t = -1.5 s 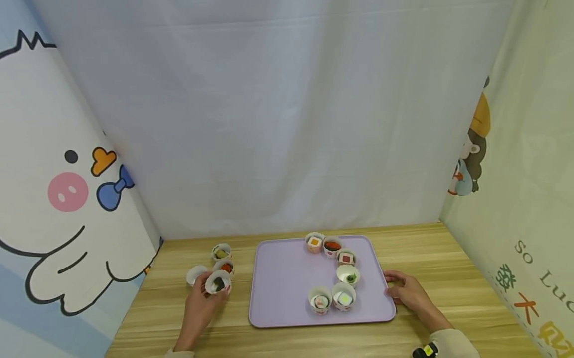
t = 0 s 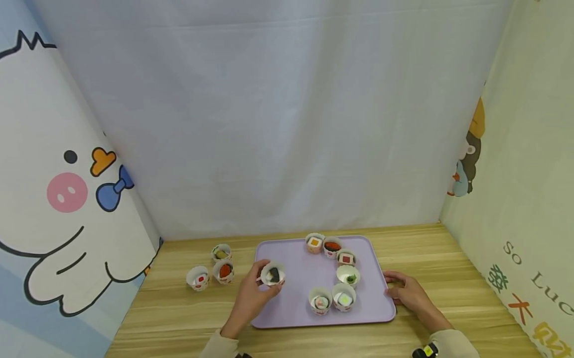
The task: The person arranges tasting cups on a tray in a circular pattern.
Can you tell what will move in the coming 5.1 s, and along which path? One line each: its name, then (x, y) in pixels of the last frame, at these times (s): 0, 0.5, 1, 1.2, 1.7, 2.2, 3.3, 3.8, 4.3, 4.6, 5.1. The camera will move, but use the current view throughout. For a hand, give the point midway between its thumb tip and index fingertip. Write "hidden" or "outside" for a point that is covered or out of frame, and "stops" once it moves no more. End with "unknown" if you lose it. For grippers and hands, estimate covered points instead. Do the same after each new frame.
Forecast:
paper cup with triangular rice ball: (273, 275) (286, 284) (291, 290) (293, 292) (295, 293) stops
left hand: (274, 267) (286, 275) (292, 281) (293, 283) (295, 286) (294, 285) (290, 282) (277, 273) (260, 273) (251, 270) (234, 265)

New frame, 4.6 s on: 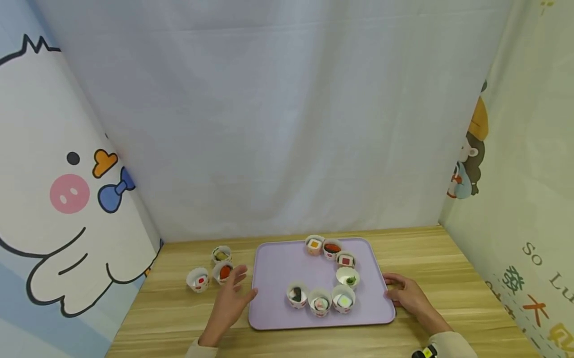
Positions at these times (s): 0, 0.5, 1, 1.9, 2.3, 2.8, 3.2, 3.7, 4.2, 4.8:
paper cup with red-dot white sushi: (198, 279) (198, 279) (198, 279) (198, 279) (198, 279) (198, 279) (198, 278) (197, 278) (197, 275) (207, 262)
left hand: (250, 271) (233, 267) (216, 261) (196, 266) (197, 266) (197, 268) (200, 270) (200, 271) (200, 267) (212, 254)

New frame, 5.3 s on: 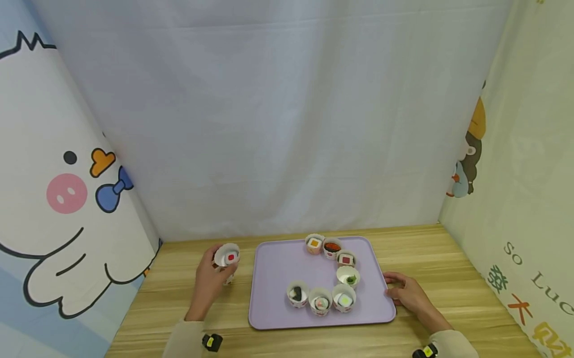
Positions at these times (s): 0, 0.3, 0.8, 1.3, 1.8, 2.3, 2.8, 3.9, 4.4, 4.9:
paper cup with red-dot white sushi: (227, 257) (240, 257) (258, 264) (270, 268) (278, 272) (283, 275) stops
left hand: (230, 250) (242, 250) (259, 255) (271, 261) (278, 265) (281, 266) (284, 270) (274, 263) (264, 261) (248, 260)

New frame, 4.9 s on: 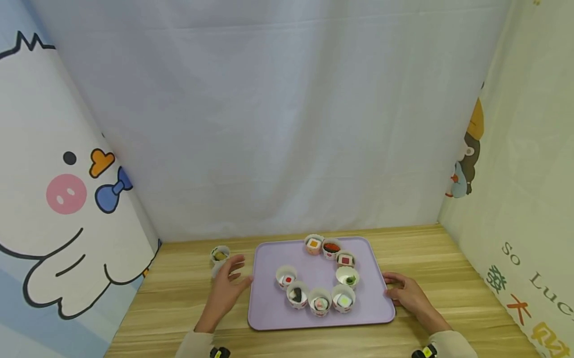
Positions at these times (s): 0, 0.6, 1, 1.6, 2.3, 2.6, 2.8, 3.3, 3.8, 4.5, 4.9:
paper cup with red roe sushi: (218, 271) (218, 271) (218, 271) (218, 271) (222, 272) (222, 272) (222, 272) (222, 273) (225, 270) (240, 257) (252, 253)
left hand: (247, 260) (227, 261) (219, 261) (216, 260) (221, 263) (222, 264) (224, 264) (225, 265) (228, 262) (242, 250) (252, 245)

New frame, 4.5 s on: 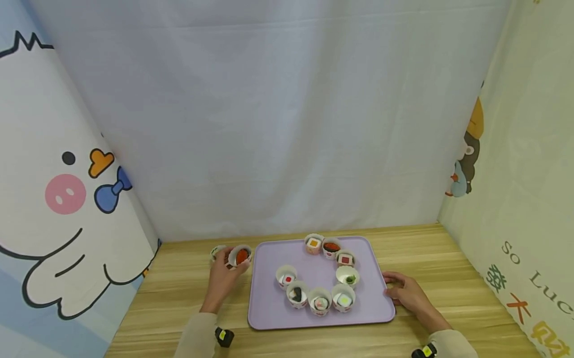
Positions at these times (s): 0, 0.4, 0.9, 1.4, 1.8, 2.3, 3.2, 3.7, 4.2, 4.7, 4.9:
paper cup with red roe sushi: (239, 257) (252, 253) (268, 252) (277, 252) (283, 253) (286, 257) stops
left hand: (241, 250) (252, 245) (268, 246) (277, 245) (283, 246) (285, 250) (284, 251) (280, 248) (274, 243) (262, 239) (257, 239)

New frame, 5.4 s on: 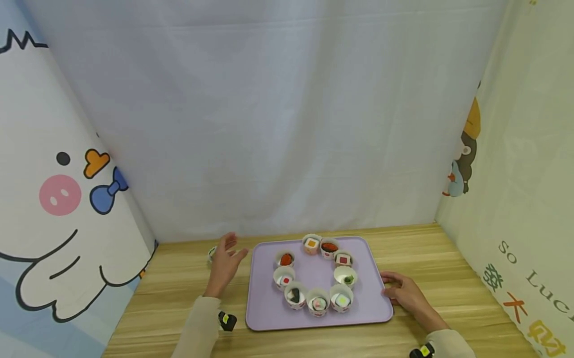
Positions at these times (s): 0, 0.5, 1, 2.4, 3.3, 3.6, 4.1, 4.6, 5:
paper cup with yellow-green sushi: (213, 256) (213, 256) (213, 256) (218, 256) (219, 256) (224, 250) (236, 242) (254, 238) (265, 238)
left hand: (240, 237) (228, 236) (217, 238) (218, 249) (221, 249) (225, 244) (237, 237) (254, 232) (264, 233)

